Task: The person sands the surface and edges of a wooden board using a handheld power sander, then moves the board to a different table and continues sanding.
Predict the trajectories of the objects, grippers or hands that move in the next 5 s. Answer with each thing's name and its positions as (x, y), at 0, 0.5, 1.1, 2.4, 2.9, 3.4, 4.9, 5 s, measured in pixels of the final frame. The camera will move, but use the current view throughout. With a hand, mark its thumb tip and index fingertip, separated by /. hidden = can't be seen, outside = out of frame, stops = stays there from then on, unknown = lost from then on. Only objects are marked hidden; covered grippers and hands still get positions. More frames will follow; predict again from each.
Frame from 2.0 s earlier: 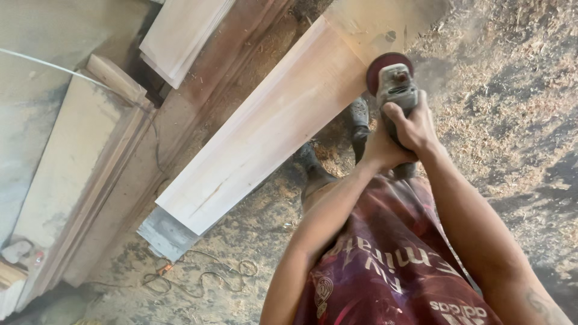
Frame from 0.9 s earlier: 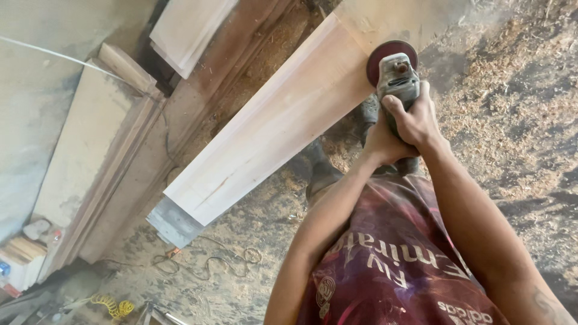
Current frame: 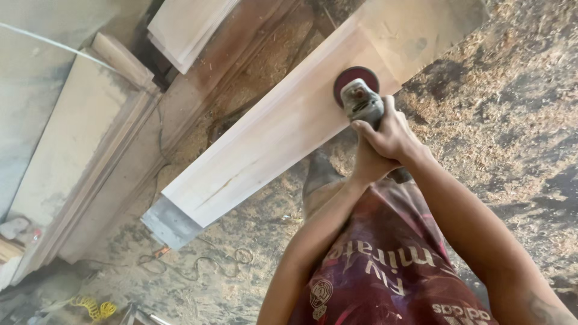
handheld power sander with red disc: (365, 107) (365, 100) (298, 119) (306, 82) (334, 55) (249, 120) (202, 178) (197, 184)
left hand: (411, 155)/(380, 117) (389, 157)/(362, 113) (347, 160)/(322, 132) (352, 124)/(320, 90) (350, 122)/(331, 79) (297, 145)/(277, 119) (236, 199)/(216, 177) (232, 202)/(213, 182)
right hand: (357, 125)/(375, 103) (355, 114)/(373, 102) (289, 137)/(310, 113) (299, 98)/(322, 72) (319, 64)/(338, 49) (246, 135)/(259, 110) (195, 192)/(202, 174) (193, 197)/(199, 178)

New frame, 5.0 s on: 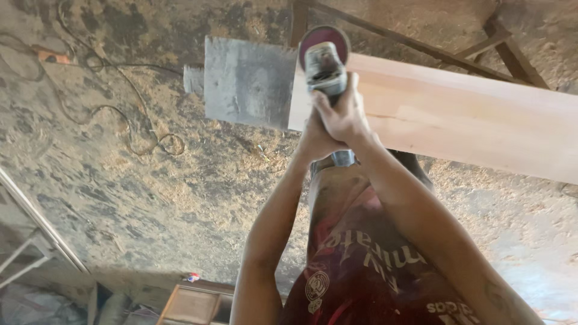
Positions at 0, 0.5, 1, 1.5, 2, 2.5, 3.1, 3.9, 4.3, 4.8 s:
handheld power sander with red disc: (328, 81) (414, 117) (577, 154) (503, 143) (352, 111) (398, 130) (362, 122) (358, 139) (393, 68) (334, 91)
left hand: (357, 143)/(335, 95) (433, 183)/(419, 132) (552, 213)/(545, 160) (473, 204)/(468, 148) (370, 169)/(353, 120) (403, 189)/(384, 140) (424, 158)/(384, 130) (422, 165)/(395, 144) (443, 129)/(394, 86) (370, 151)/(345, 106)
right hand: (318, 94)/(339, 77) (406, 130)/(424, 118) (571, 160)/outside (496, 151)/(508, 138) (340, 123)/(359, 108) (385, 142)/(405, 120) (356, 142)/(363, 109) (354, 159)/(359, 127) (384, 83)/(400, 49) (329, 108)/(348, 89)

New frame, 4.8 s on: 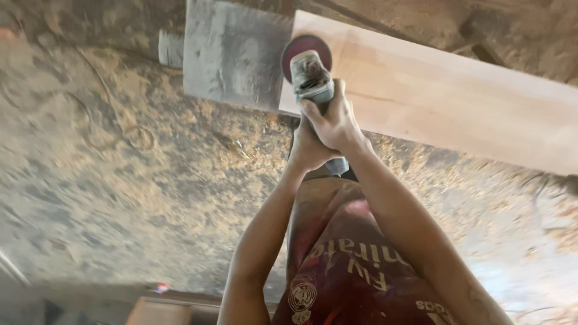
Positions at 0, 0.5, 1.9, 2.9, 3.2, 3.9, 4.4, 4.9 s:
handheld power sander with red disc: (314, 88) (374, 134) (519, 197) (502, 239) (507, 244) (514, 209) (557, 198) (430, 132)
long pale wooden board: (438, 99) (438, 99) (438, 99) (481, 92) (489, 80) (500, 79) (523, 78) (525, 93)
left hand: (349, 150)/(324, 105) (367, 192)/(356, 142) (487, 241)/(489, 194) (434, 88)/(450, 31) (432, 74)/(438, 68) (410, 72)/(412, 58) (324, 64)/(311, 48) (380, 77)/(372, 66)
right hand: (310, 105)/(327, 88) (363, 145)/(379, 133) (518, 202)/(516, 195) (492, 231)/(498, 228) (496, 237)/(505, 234) (493, 204)/(530, 208) (520, 207)/outside (409, 157)/(472, 96)

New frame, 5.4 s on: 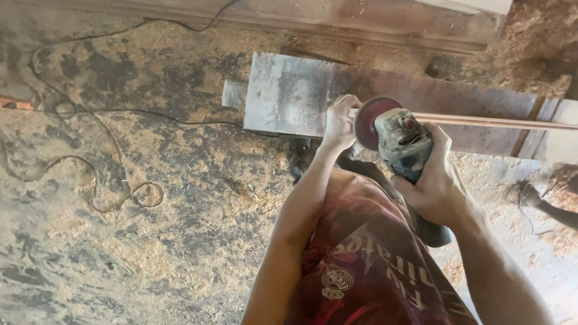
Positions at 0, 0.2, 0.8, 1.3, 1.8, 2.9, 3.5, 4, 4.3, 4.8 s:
handheld power sander with red disc: (407, 155) (427, 160) (473, 159) (527, 153) outside outside outside outside outside outside
long pale wooden board: (483, 122) (487, 121) (492, 117) (456, 118) (435, 127) (427, 121) (423, 113) (422, 115) (425, 113) (499, 92)
left hand: (370, 110)/(362, 110) (371, 120)/(361, 114) (356, 121)/(345, 115) (339, 124)/(321, 116) (302, 109)/(301, 111) (294, 98)/(298, 101) (294, 98)/(298, 102) (298, 92)/(298, 99) (299, 89)/(299, 92) (465, 84)/(442, 65)
right hand: (396, 176)/(432, 122) (413, 180)/(451, 130) (455, 178)/(502, 136) (506, 172)/(559, 132) (575, 184)/outside outside (566, 169)/outside outside outside outside

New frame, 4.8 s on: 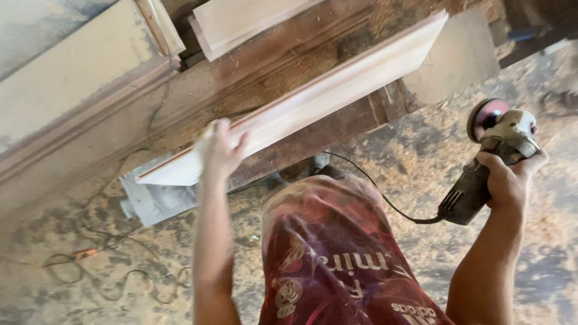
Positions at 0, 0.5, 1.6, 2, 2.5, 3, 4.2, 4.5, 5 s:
handheld power sander with red disc: (495, 155) (474, 194) (475, 195) (486, 175) (455, 137) (302, 152) (300, 147) (339, 126) (401, 93)
long pale wooden board: (303, 107) (313, 115) (331, 107) (352, 91) (328, 103) (339, 98) (327, 95) (333, 87) (345, 87)
left hand: (248, 130)/(229, 125) (267, 105)/(250, 118) (280, 153)/(293, 131) (296, 120)/(318, 102) (226, 168)/(210, 163) (272, 143)/(251, 141) (266, 136)/(249, 140) (261, 138)/(245, 142) (256, 143)/(243, 144)
right hand: (484, 159)/(534, 146) (463, 195)/(503, 192) (464, 195)/(506, 195) (469, 186)/(517, 174) (439, 151)/(478, 119) (302, 174)/(305, 120) (301, 167)/(305, 115) (337, 150)/(345, 97) (392, 118)/(422, 64)

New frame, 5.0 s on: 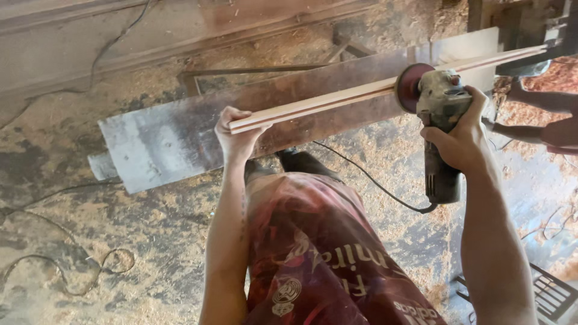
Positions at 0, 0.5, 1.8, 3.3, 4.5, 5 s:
handheld power sander with red disc: (443, 112) (478, 107) (511, 114) (503, 111) (526, 155) (379, 135)
long pale wooden board: (387, 88) (368, 101) (371, 105) (358, 101) (399, 82) (390, 73)
left hand: (266, 120)/(250, 118) (248, 139)/(234, 133) (229, 133)/(223, 121) (212, 129)/(208, 119) (246, 127)/(231, 116) (269, 105)/(261, 96)
right hand: (428, 133)/(471, 90) (462, 123)/(507, 87) (493, 131)/(548, 98) (488, 131)/(538, 94) (520, 150)/(524, 137) (366, 158)/(408, 105)

